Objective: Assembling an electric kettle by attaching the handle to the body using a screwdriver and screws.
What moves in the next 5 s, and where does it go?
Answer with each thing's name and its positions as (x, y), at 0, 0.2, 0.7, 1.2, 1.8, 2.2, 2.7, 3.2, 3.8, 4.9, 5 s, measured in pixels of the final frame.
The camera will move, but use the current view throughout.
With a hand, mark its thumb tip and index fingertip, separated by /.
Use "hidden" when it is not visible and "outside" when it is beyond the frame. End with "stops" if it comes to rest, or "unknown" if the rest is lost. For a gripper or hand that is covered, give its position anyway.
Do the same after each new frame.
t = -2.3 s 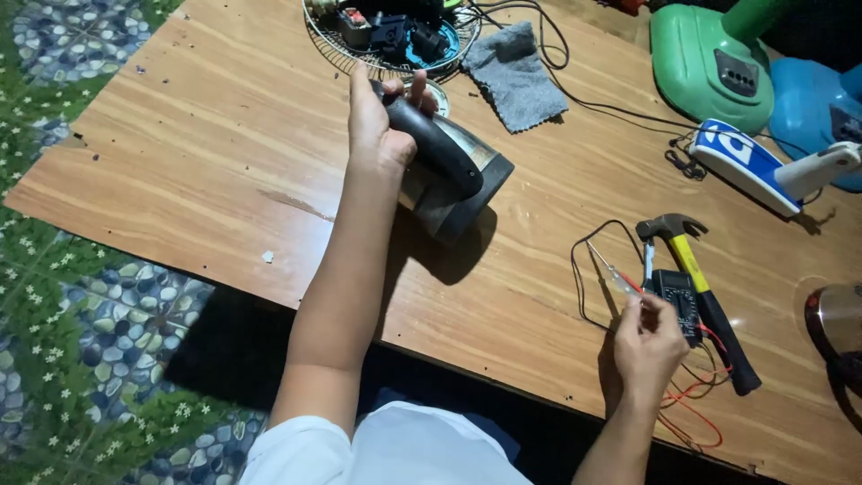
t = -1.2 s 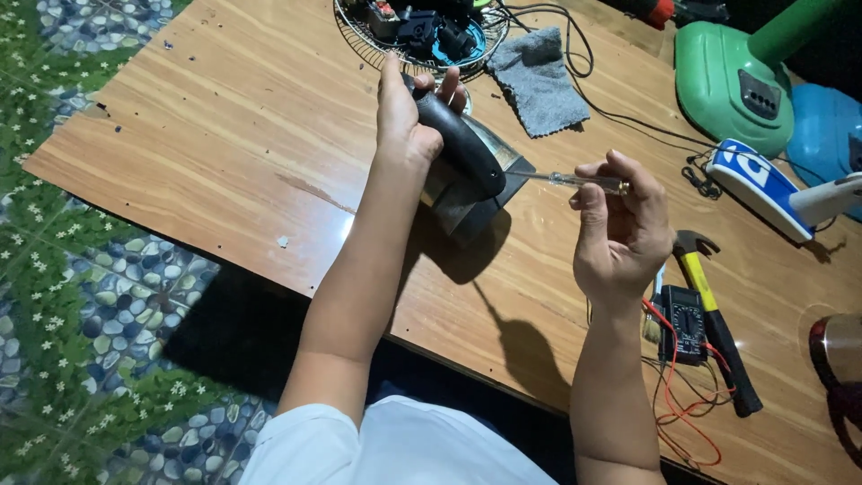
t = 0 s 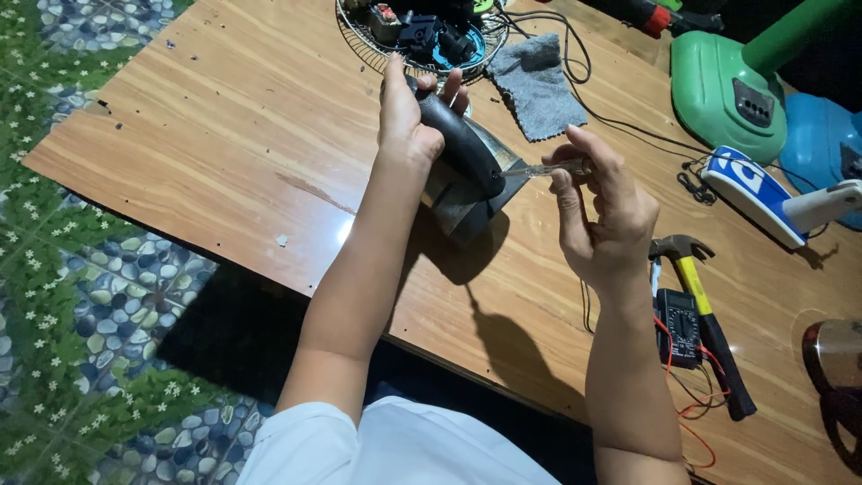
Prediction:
clear-handled tester screwdriver: (544, 170) (544, 167) (514, 151) (502, 142) (500, 141) (506, 134) (494, 143) (498, 141) (500, 133) stops
right hand: (554, 171)/(574, 129) (554, 167)/(571, 124) (514, 138)/(519, 92) (495, 136)/(489, 93) (510, 129)/(482, 66) (501, 115)/(500, 77) (502, 148)/(462, 90) (507, 142)/(475, 51) (487, 127)/(470, 66) (496, 118)/(470, 67) (493, 124)/(469, 74)

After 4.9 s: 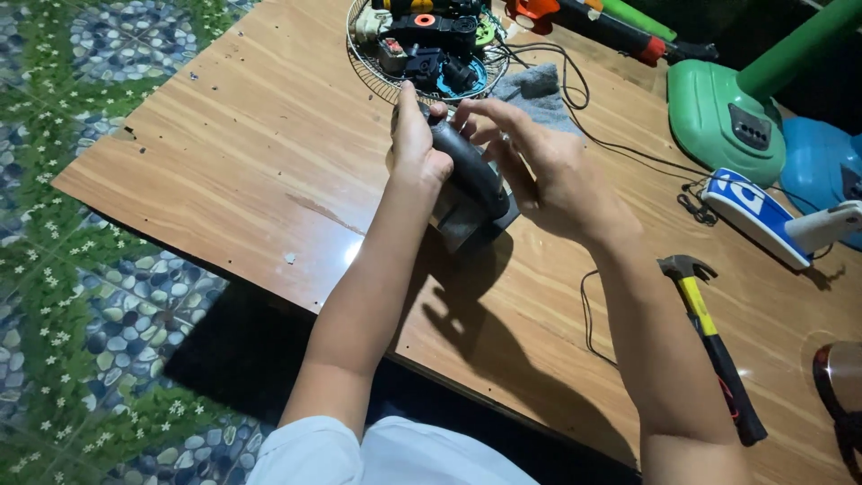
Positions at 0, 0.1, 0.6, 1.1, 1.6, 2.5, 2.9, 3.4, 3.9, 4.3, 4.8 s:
clear-handled tester screwdriver: (502, 159) (501, 160) (502, 157) (508, 153) (508, 163) (508, 161) (513, 163) (514, 167) (524, 160) stops
left hand: (397, 86)/(422, 102) (396, 83)/(428, 104) (396, 80)/(422, 99) (397, 85)/(417, 100) (395, 85)/(425, 102) (405, 85)/(431, 98) (402, 83)/(426, 95) (404, 83)/(430, 102) (411, 70)/(430, 99) (472, 99)/(481, 131) (459, 103)/(465, 130)
right hand: (496, 146)/(471, 101) (493, 152)/(470, 108) (486, 155)/(478, 109) (500, 151)/(499, 117) (518, 153)/(490, 106) (494, 160)/(500, 131) (501, 173)/(498, 129) (522, 172)/(501, 123) (508, 166)/(519, 149) (510, 149)/(521, 134) (514, 148)/(522, 137)

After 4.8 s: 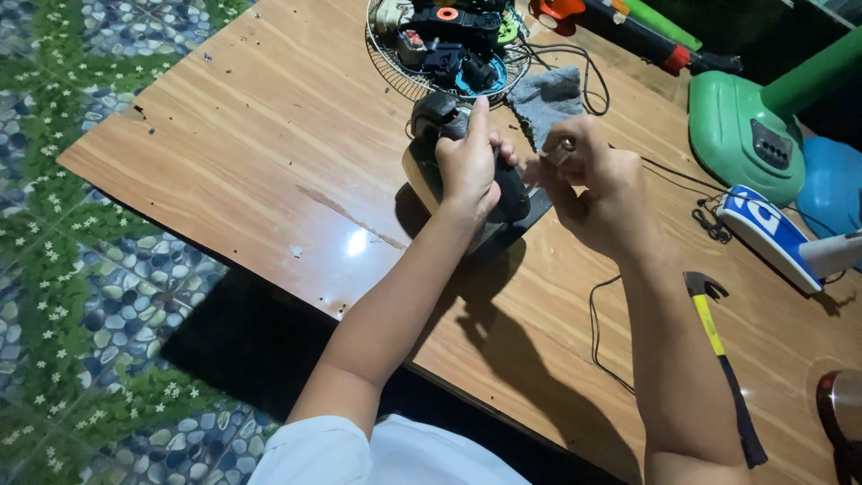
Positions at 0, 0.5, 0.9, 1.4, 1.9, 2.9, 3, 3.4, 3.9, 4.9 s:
clear-handled tester screwdriver: (550, 164) (556, 160) (530, 122) (495, 146) (502, 148) (508, 146) (509, 145) (511, 149) (505, 153) (544, 161)
left hand: (480, 101)/(483, 129) (424, 100)/(473, 114) (416, 109)/(474, 109) (433, 82)/(461, 94) (438, 85)/(477, 86) (440, 88)/(461, 100) (440, 87)/(461, 101) (430, 91)/(462, 109) (438, 92)/(460, 112) (462, 111)/(474, 115)
right hand: (538, 152)/(549, 141) (542, 151)/(562, 134) (534, 133)/(516, 92) (464, 146)/(482, 122) (472, 143)/(484, 120) (460, 150)/(484, 132) (463, 149)/(485, 131) (464, 156)/(485, 135) (459, 159)/(480, 141) (509, 169)/(521, 146)

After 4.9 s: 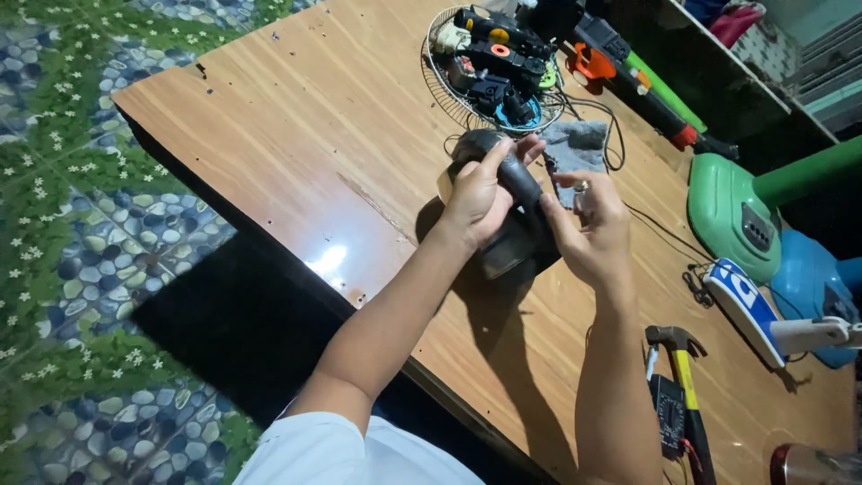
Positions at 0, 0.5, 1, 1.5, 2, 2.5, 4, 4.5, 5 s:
clear-handled tester screwdriver: (576, 197) (582, 226) (577, 236) (582, 241) (601, 256) (644, 267) (610, 228) (606, 218) (602, 220)
left hand: (507, 137)/(516, 144) (498, 132)/(534, 155) (506, 133)/(530, 153) (510, 138)/(531, 157) (484, 124)/(509, 147) (492, 126)/(514, 147) (483, 126)/(508, 145) (491, 124)/(517, 149) (493, 123)/(522, 149)
right hand: (543, 197)/(558, 178) (546, 224)/(560, 205) (544, 226)/(559, 208) (544, 226)/(559, 212) (586, 255)/(578, 242) (661, 251)/(659, 243) (604, 208)/(616, 217) (588, 200)/(609, 215) (583, 218)/(610, 209)

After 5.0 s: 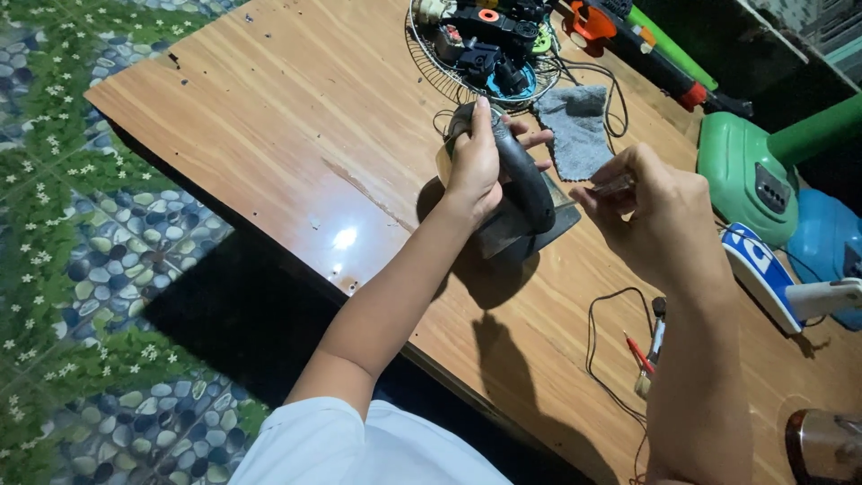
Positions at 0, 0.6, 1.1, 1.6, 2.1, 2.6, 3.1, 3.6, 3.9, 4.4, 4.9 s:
right hand: (577, 192)/(606, 180) (588, 189)/(615, 173) (578, 189)/(588, 176) (587, 196)/(599, 179) (593, 193)/(598, 179) (592, 195)/(595, 177) (576, 204)/(581, 160) (591, 184)/(599, 164) (583, 207)/(585, 170) (579, 183)/(605, 155) (589, 186)/(607, 169)

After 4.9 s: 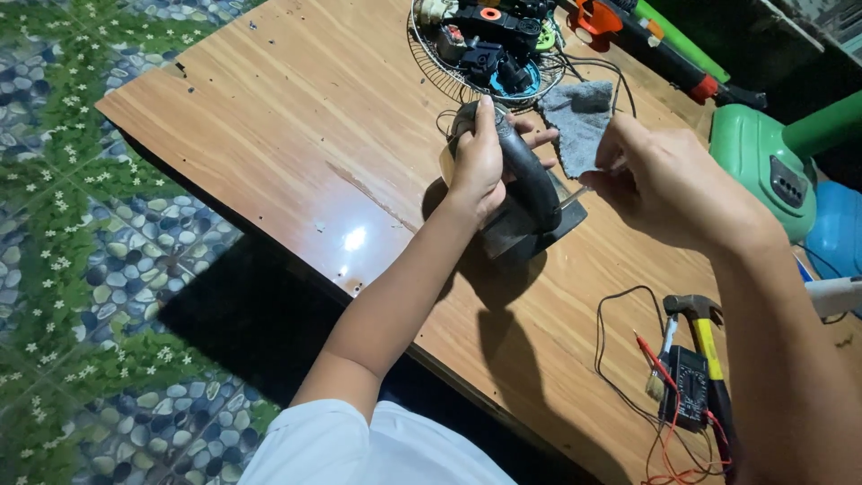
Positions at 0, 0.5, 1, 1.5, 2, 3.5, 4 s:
left hand: (482, 95)/(516, 120) (482, 95)/(514, 120) (481, 95)/(519, 120) (482, 97)/(515, 122) (485, 96)/(521, 125) (491, 94)/(525, 125) (490, 89)/(535, 132)
right hand: (593, 181)/(610, 163) (595, 200)/(595, 162) (584, 177)/(606, 151) (592, 195)/(596, 167) (591, 187)/(604, 159) (595, 182)/(605, 162) (595, 182)/(609, 167)

